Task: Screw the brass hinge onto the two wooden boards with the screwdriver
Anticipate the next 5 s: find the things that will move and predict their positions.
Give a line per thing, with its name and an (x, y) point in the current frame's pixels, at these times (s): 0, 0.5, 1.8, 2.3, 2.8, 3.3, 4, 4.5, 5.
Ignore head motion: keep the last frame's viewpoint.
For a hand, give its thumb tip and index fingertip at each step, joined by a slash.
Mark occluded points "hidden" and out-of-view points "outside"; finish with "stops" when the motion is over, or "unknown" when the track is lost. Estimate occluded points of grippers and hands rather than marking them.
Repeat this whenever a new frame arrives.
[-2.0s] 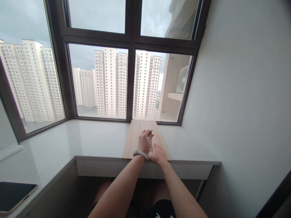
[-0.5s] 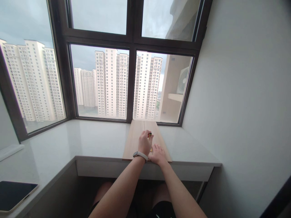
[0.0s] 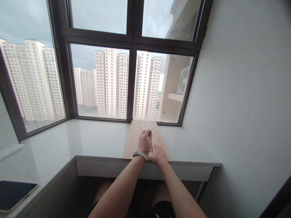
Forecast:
yellow and black screwdriver: (150, 136) (150, 136) (150, 136) (150, 138) (145, 133) (166, 159) (177, 150) (180, 151) (180, 151)
left hand: (151, 135)/(153, 132) (153, 135)/(153, 133) (153, 136)/(154, 132) (154, 137)/(155, 134) (146, 134)/(143, 133) (154, 175)/(153, 173) (123, 147)/(121, 146) (130, 137)/(127, 138) (134, 135)/(132, 138)
right hand: (147, 154)/(153, 145) (148, 155)/(153, 146) (146, 154)/(152, 145) (145, 153)/(152, 145) (150, 145)/(150, 146) (166, 157)/(165, 161) (174, 146)/(178, 147) (159, 139)/(163, 141) (157, 137)/(159, 140)

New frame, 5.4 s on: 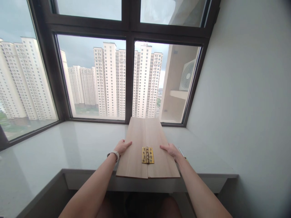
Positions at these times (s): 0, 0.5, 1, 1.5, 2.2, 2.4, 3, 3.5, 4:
two wooden boards joined by a brass hinge: (146, 144) (149, 129) (154, 109) (156, 99) (159, 113) (162, 115) (160, 96) (160, 96) (158, 117)
left hand: (132, 141)/(129, 143) (131, 130)/(128, 125) (129, 121)/(123, 112) (140, 126)/(133, 120) (128, 126)/(123, 114) (127, 127)/(123, 113) (135, 123)/(126, 118) (133, 122)/(124, 117) (126, 127)/(123, 114)
right hand: (160, 145)/(162, 146) (168, 136)/(169, 131) (175, 130)/(181, 123) (167, 130)/(173, 127) (184, 136)/(188, 126) (188, 137)/(189, 125) (174, 129)/(183, 127) (177, 129)/(186, 125) (185, 136)/(185, 124)

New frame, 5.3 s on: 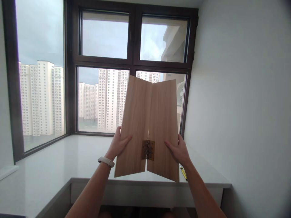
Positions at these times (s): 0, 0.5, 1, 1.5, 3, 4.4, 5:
two wooden boards joined by a brass hinge: (150, 125) (148, 142) (148, 154) (149, 154) (149, 154) (150, 154) (162, 156)
left hand: (132, 135)/(127, 130) (132, 141)/(126, 132) (136, 152)/(129, 145) (137, 152)/(131, 148) (134, 157)/(129, 153) (140, 169)/(138, 163) (154, 171)/(153, 165)
right hand: (166, 141)/(171, 136) (166, 147)/(169, 139) (163, 155)/(164, 152) (161, 154)/(163, 153) (174, 158)/(179, 159) (164, 162)/(170, 164) (180, 163)/(187, 169)

